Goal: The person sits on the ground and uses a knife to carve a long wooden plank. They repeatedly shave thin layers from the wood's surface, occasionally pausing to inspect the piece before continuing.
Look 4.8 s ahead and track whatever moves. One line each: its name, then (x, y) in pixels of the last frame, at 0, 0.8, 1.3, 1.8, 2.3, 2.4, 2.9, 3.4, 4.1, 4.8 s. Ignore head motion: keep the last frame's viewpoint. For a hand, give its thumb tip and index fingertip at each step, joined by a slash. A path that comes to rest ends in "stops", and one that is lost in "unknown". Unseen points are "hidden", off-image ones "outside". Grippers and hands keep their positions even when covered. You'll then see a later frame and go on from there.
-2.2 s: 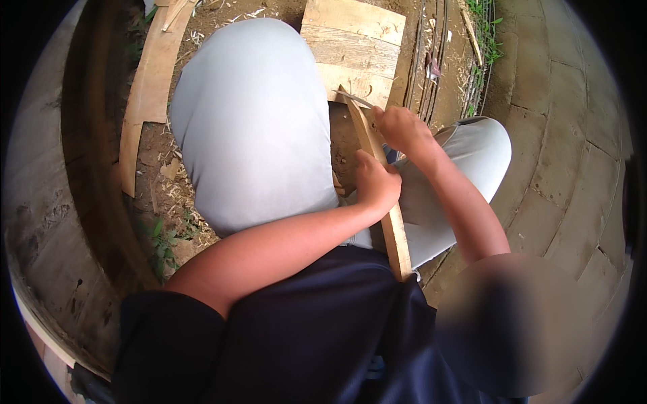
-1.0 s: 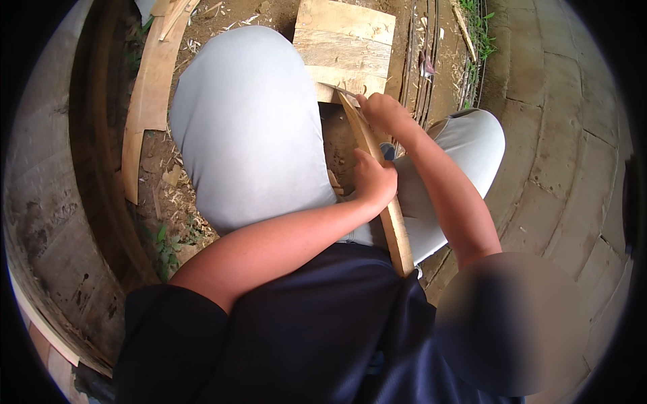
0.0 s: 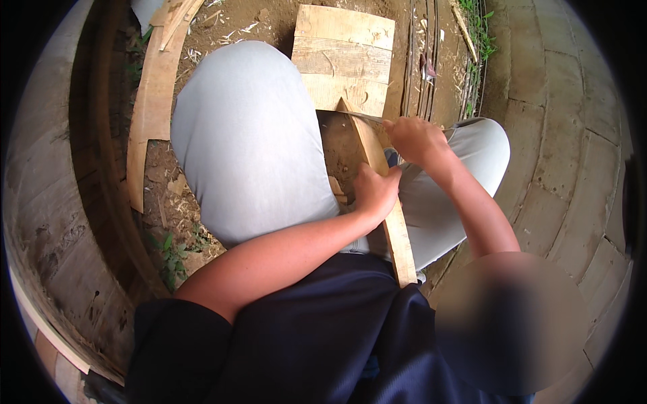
curved-blade knife: (378, 119) (362, 110) (389, 102) (401, 150) (388, 145) (386, 143) (399, 150) (386, 129) (413, 156) (385, 89)
right hand: (390, 128)/(401, 136) (369, 116)/(382, 128) (399, 109)/(415, 119) (415, 171)/(429, 175) (399, 162)/(412, 170) (397, 161)/(408, 161) (411, 167)/(424, 177) (399, 148)/(406, 147) (431, 167)/(444, 184) (388, 111)/(398, 110)

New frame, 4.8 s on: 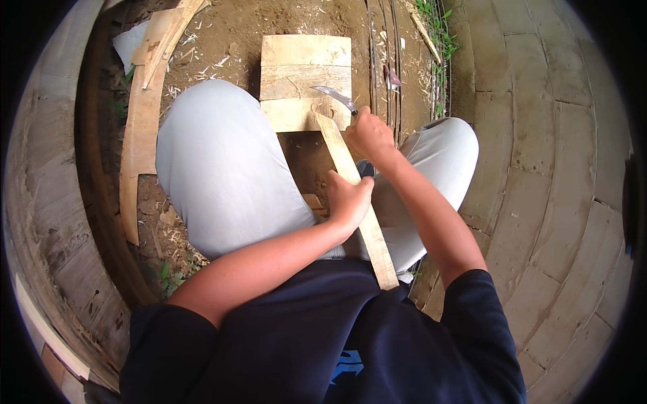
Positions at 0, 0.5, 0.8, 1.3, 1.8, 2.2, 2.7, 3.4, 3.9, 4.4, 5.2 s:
curved-blade knife: (349, 104) (343, 110) (346, 116) (369, 152) (362, 156) (361, 154) (373, 156) (366, 156) (371, 152) (376, 163) (361, 151)
left hand: (366, 178)/(346, 178) (373, 186)/(344, 181) (374, 189)/(347, 180) (369, 185)/(346, 183) (370, 186)/(348, 184) (369, 184)/(348, 183) (369, 185)/(347, 184) (367, 191)/(348, 188) stops
right hand: (354, 124)/(364, 121) (348, 133)/(359, 124) (350, 138)/(364, 130) (385, 164)/(392, 162) (377, 170)/(387, 172) (373, 168)/(385, 170) (389, 165)/(404, 166) (374, 166)/(392, 174) (384, 162)/(396, 158) (388, 168)/(406, 178) (368, 157)/(386, 165)

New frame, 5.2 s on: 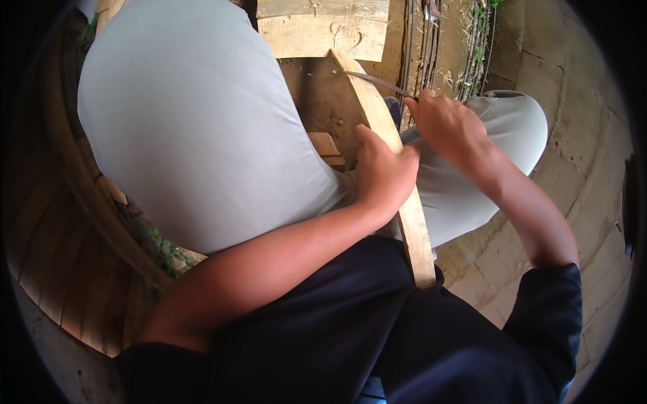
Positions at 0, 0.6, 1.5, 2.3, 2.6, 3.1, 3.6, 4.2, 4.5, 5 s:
curved-blade knife: (398, 91) (398, 86) (402, 68) (379, 68) (375, 71) (371, 70) (381, 56) (372, 66) (370, 60) (375, 71)
right hand: (408, 101)/(429, 114) (414, 94)/(432, 110) (415, 76)/(432, 82) (389, 77)/(408, 95) (385, 77)/(402, 95) (381, 78)/(395, 93) (390, 54)/(417, 73) (382, 75)/(390, 76) (380, 65)/(391, 70) (384, 78)/(401, 91)

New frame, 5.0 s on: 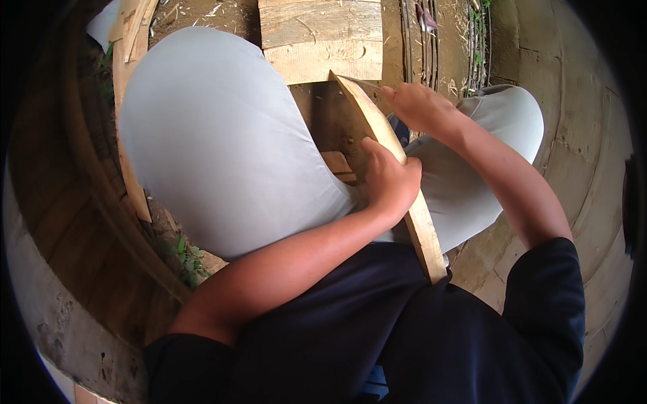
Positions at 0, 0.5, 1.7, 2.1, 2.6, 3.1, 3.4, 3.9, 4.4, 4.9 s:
curved-blade knife: (376, 88) (365, 78) (368, 84) (394, 80) (378, 85) (394, 94) (401, 99) (398, 103) (393, 104) (391, 104)
right hand: (385, 94)/(403, 104) (373, 81)/(388, 91) (374, 86)/(391, 97) (406, 78)/(428, 94) (391, 93)/(411, 106) (409, 100)/(432, 111) (416, 103)/(440, 118) (413, 108)/(437, 125) (411, 115)/(428, 128) (413, 123)/(421, 124)

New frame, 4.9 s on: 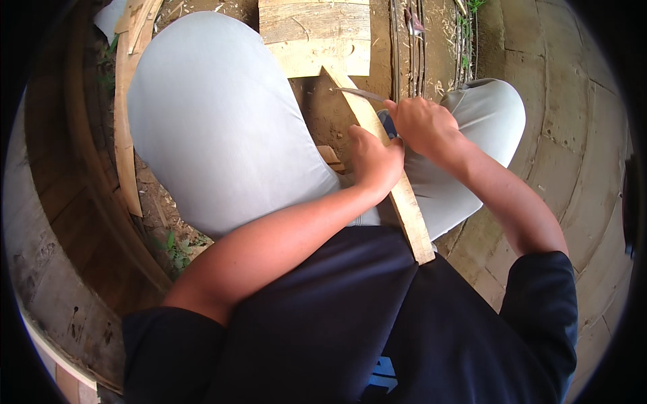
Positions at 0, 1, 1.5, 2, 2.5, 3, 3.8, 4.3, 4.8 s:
long pointed wooden plank: (389, 153) (390, 148) (392, 137) (451, 123) (559, 151) (592, 94) outside outside outside
curved-blade knife: (377, 98) (365, 78) (390, 38) outside hidden hidden hidden hidden hidden
left hand: (396, 137)/(368, 133) (396, 142)/(371, 138) (406, 138)/(379, 131) (459, 161)/(437, 135) (524, 185)/(531, 142) (544, 115)/(550, 56) outside outside outside
right hand: (398, 114)/(406, 117) (382, 90)/(387, 86) (391, 49)/(419, 69) outside unknown

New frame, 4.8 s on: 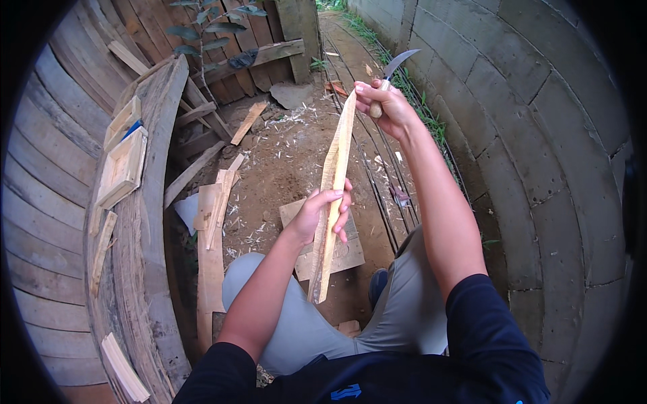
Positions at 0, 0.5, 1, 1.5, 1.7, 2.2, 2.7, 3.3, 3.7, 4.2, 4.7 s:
long pointed wooden plank: (333, 192) (322, 191) (321, 188) (318, 192) (319, 193) (328, 192) stops
curved-blade knife: (386, 78) (345, 105) (353, 106) (348, 113) (349, 113) (356, 108) (362, 103) (356, 105) (350, 105) (356, 102) (379, 99)
left hand: (338, 190)/(349, 190) (335, 182)/(326, 183) (334, 190)/(321, 180) (329, 192)/(317, 180) (331, 192)/(317, 181) (335, 193)/(321, 175) (338, 192)/(322, 167) (339, 193)/(325, 182) stops
right hand: (359, 87)/(372, 83) (319, 133)/(331, 124) (323, 127)/(336, 123) (319, 138)/(330, 131) (319, 135)/(330, 132) (331, 123)/(337, 128) (337, 106)/(335, 119) (334, 111)/(333, 119) (329, 127)/(330, 123) (334, 115)/(335, 116) (353, 114)/(364, 105)

